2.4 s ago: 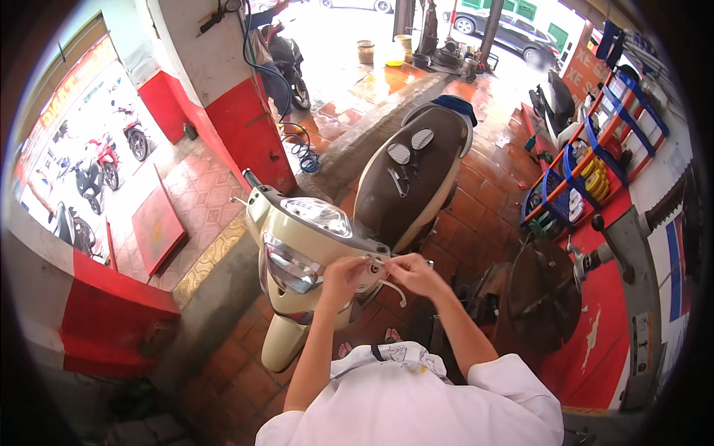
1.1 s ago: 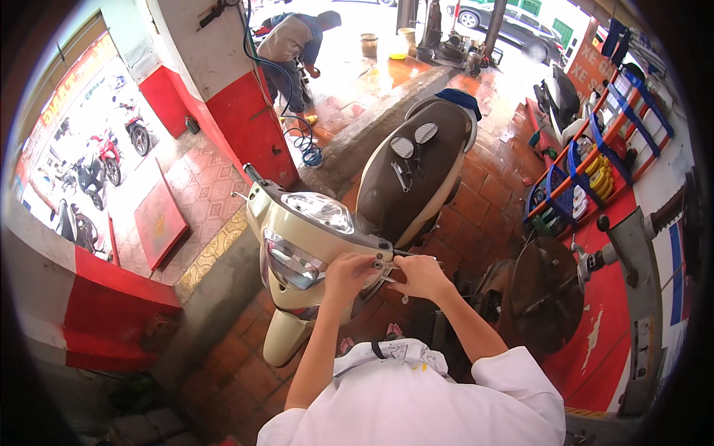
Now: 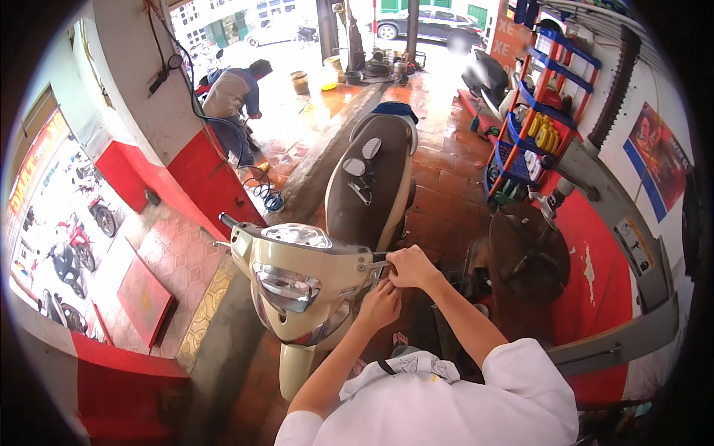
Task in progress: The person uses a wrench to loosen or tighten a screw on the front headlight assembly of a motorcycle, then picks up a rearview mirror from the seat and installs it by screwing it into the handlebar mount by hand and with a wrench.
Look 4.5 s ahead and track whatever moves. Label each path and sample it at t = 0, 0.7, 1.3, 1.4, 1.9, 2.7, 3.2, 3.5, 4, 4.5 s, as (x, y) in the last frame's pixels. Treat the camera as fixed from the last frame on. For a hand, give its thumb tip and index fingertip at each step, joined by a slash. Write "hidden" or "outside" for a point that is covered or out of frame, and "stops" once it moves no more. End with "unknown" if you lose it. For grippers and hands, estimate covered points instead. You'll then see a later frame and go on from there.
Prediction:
small silver wrench: (382, 264) (378, 262) (373, 259) (390, 247) (413, 284) (390, 193) (355, 188) (353, 189) (358, 192) (358, 192)
large silver combination wrench: (358, 193) (358, 193) (358, 193) (358, 193) (358, 193) (358, 193) (358, 193) (358, 193) (343, 183) (306, 234)
small metal mirror mount bolt: hidden hidden hidden hidden hidden hidden hidden hidden (331, 226) (296, 248)
left hand: (400, 298)/(401, 292) (399, 252)/(393, 253) (397, 248)/(393, 242) (411, 261)/(409, 247) (395, 324)/(392, 316) (352, 255)/(346, 246) (347, 232)/(340, 223) (345, 233)/(338, 225) (336, 224)/(327, 220) (301, 254)/(299, 250)
right hand: (394, 271)/(397, 266) (394, 264)/(394, 265) (391, 259)/(391, 257) (402, 250)/(406, 249) (410, 301)/(418, 308) (387, 207)/(392, 206) (358, 192)/(364, 192) (361, 192)/(366, 192) (341, 198)/(341, 201) (302, 251)/(302, 254)

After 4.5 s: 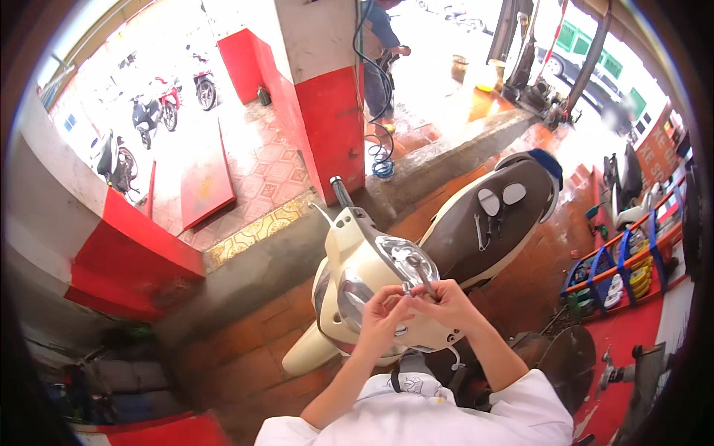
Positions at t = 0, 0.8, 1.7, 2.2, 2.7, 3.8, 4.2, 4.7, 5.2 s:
large silver combination wrench: (426, 283) (362, 183) (352, 194) (348, 197) (348, 197) (348, 201) (344, 204) (342, 192) (341, 220)
small metal mirror mount bolt: (406, 289) (331, 221) (345, 220) (346, 219) (345, 220) (341, 220) (341, 219) (341, 222) (335, 222)
left hand: (408, 300)/(407, 291) (328, 222)/(323, 218) (341, 229)/(335, 226) (339, 229)/(343, 223) (340, 230)/(342, 220) (346, 231)/(344, 220) (342, 229)/(340, 218) stops
right hand: (413, 301)/(408, 299) (366, 180)/(371, 197) (360, 189)/(370, 204) (354, 192)/(364, 205) (352, 192)/(361, 204) (352, 197)/(360, 207) (350, 198)/(359, 207) (349, 196)/(349, 204) (349, 233)/(341, 224)

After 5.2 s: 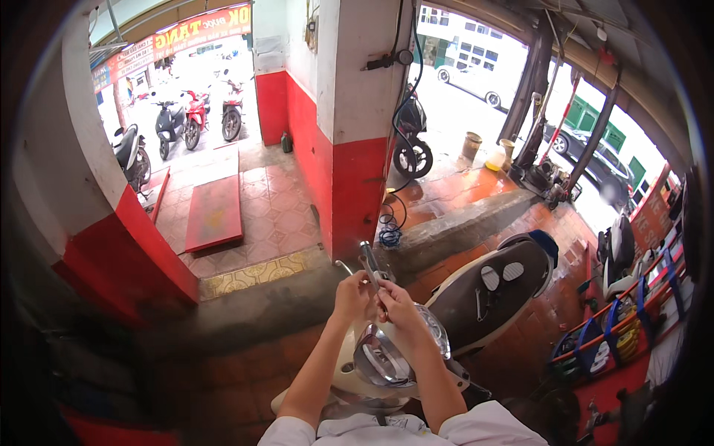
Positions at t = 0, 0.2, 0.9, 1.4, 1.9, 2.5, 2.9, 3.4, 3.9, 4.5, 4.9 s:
large silver combination wrench: (374, 279) (371, 280) (362, 301) (357, 297) (352, 302) (334, 285) (341, 270) (337, 292) (336, 293) (351, 258) (334, 292)
left hand: (367, 288)/(369, 274) (357, 276)/(358, 266) (356, 301)/(363, 310) (355, 300)/(359, 310) (358, 310)/(350, 308) (317, 277)/(327, 278) (323, 252)/(329, 258) (308, 285)/(324, 299) (312, 287)/(325, 297) (332, 231)/(333, 245) (311, 286)/(323, 299)
right hand: (379, 291)/(372, 283) (378, 297)/(375, 283) (386, 303)/(381, 293) (372, 272)/(372, 265) (364, 281)/(368, 282) (365, 285)/(367, 286) (368, 266)/(370, 282) (365, 274)/(370, 285) (368, 282)/(369, 283) (363, 270)/(371, 284) (368, 280)/(368, 283)

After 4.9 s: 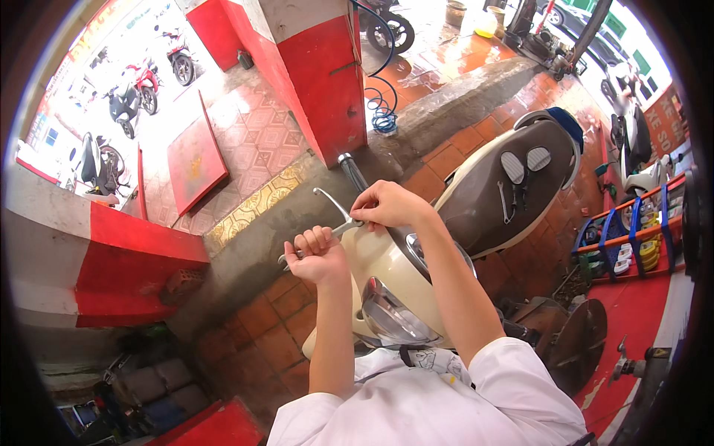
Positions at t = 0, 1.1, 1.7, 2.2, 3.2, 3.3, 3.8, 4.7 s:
large silver combination wrench: (319, 241) (314, 223) (313, 238) (319, 232) (320, 229) (319, 241) (322, 230) (314, 214)
left hand: (287, 241)/(307, 255) (279, 213)/(292, 232) (276, 237)/(295, 252) (288, 229)/(304, 245) (281, 225)/(298, 243) (281, 241)/(303, 256) (286, 225)/(304, 242) (272, 205)/(285, 223)
right hand: (357, 216)/(359, 217) (349, 215)/(357, 215) (365, 232)/(358, 215) (359, 218)/(360, 218) (353, 219)/(358, 218) (356, 219)/(358, 219) (359, 219)/(360, 219) (347, 203)/(361, 219)

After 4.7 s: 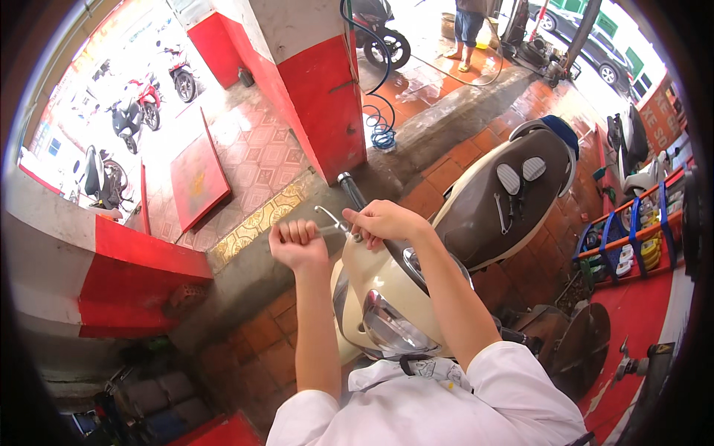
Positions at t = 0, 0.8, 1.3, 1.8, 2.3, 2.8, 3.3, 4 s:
large silver combination wrench: (316, 232) (321, 238) (330, 215) (323, 256) (340, 197) (316, 254) (322, 254) (320, 221)
left hand: (275, 223)/(288, 240) (297, 225)/(306, 241) (303, 192)/(308, 211) (293, 256)/(312, 269) (331, 168)/(324, 185) (284, 255)/(302, 269) (294, 253)/(310, 265) (296, 197)/(303, 214)
right hand: (347, 220)/(360, 236) (357, 236)/(362, 237) (352, 229)/(362, 233) (358, 234)/(359, 235) (352, 233)/(367, 235) stops

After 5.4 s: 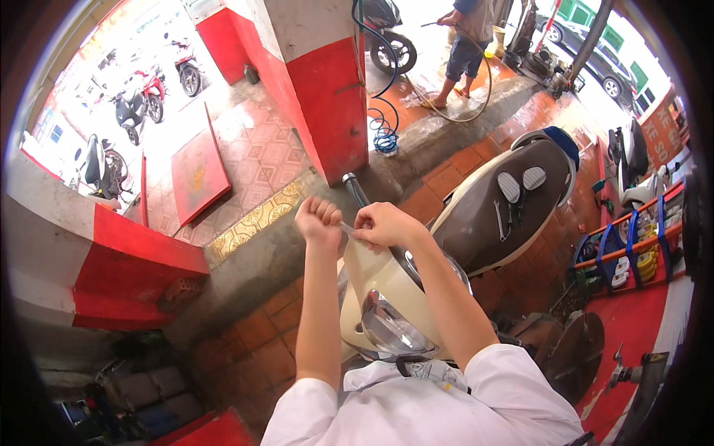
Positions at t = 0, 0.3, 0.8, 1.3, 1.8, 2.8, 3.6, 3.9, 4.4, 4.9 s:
large silver combination wrench: (329, 222) (332, 202) (329, 224) (321, 240) (329, 224) (324, 249) (326, 242) (332, 221) (337, 206) (325, 233)
left hand: (311, 197)/(312, 212) (312, 177)/(314, 196) (311, 203)/(313, 217) (287, 228)/(299, 244) (311, 204)/(313, 220) (290, 247)/(311, 259) (297, 232)/(308, 249) (309, 199)/(313, 216) (308, 171)/(322, 189) (288, 224)/(308, 232)

